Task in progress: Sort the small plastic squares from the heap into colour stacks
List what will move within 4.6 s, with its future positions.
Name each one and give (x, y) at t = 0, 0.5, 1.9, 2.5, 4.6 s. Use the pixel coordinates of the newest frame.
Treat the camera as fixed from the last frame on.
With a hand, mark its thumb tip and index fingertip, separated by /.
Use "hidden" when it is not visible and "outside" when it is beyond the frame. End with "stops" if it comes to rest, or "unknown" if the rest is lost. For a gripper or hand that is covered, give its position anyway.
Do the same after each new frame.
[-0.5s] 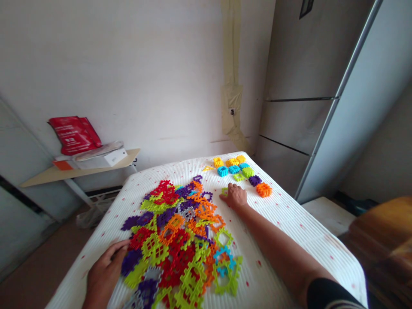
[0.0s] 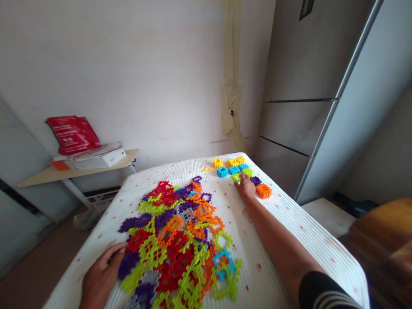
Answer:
small blue plastic square: hidden hidden (189, 197) (193, 198) (232, 169)
right hand: (236, 182)/(240, 178) (237, 180)/(240, 179) (192, 206)/(189, 195) (195, 197)/(199, 193) (233, 171)/(235, 169)

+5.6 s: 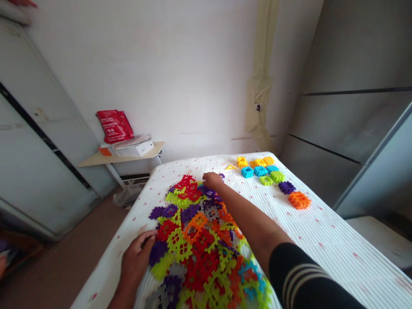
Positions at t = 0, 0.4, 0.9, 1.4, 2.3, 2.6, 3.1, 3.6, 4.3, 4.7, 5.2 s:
small blue plastic square: hidden hidden (200, 185) (225, 188) (249, 195) (250, 194) (250, 193) hidden hidden (274, 169) (274, 169)
right hand: (205, 182)/(203, 179) (200, 189)/(202, 182) (203, 187)/(203, 184) (226, 185)/(224, 181) (253, 199)/(250, 190) (258, 194)/(256, 189) (249, 196)/(255, 190) (261, 170)/(265, 168) (257, 168)/(261, 166) (248, 198)/(247, 198) (244, 209)/(239, 211)

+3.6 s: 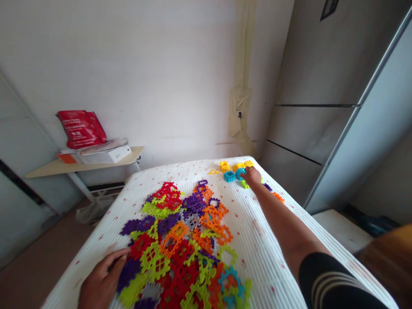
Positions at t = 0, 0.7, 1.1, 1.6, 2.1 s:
left hand: (125, 254)/(129, 251) (125, 255)/(128, 252) (125, 255)/(128, 251) (123, 255)/(126, 250) (139, 243)/(143, 237)
right hand: (242, 174)/(245, 172) (238, 172)/(242, 170) (230, 203)/(229, 202) (226, 214)/(221, 216) (228, 212)/(223, 214)

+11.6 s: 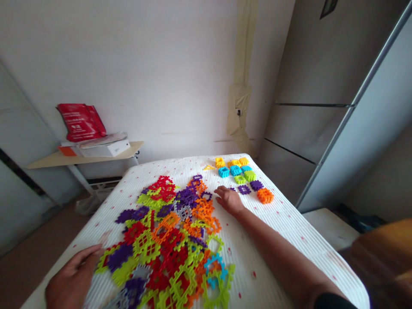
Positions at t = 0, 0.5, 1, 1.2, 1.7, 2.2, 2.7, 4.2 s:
small purple square frame: (207, 196) (206, 196) (206, 195) (210, 194) (230, 190) stops
right hand: (218, 198)/(214, 194) (207, 201)/(208, 194) (208, 202)/(208, 196) (213, 198)/(213, 193) (232, 192)/(235, 190) (230, 195)/(235, 194) (229, 196)/(234, 194) (217, 204)/(220, 208)

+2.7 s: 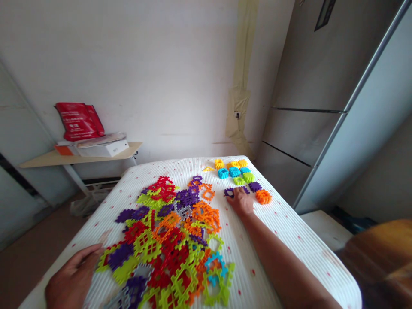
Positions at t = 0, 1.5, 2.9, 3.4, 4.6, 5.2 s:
green window-pattern square: hidden hidden (152, 194) (188, 200) (227, 183) (227, 183)
left hand: (98, 248)/(100, 249) (158, 193)/(149, 190) (152, 197)/(147, 190) (183, 207)/(183, 195) (227, 185)/(224, 182) (226, 186)/(224, 182)
right hand: (229, 196)/(234, 194) (217, 204)/(219, 209) (217, 204)/(220, 208) (214, 201)/(212, 202) (235, 214)/(232, 218) (233, 214)/(232, 220)

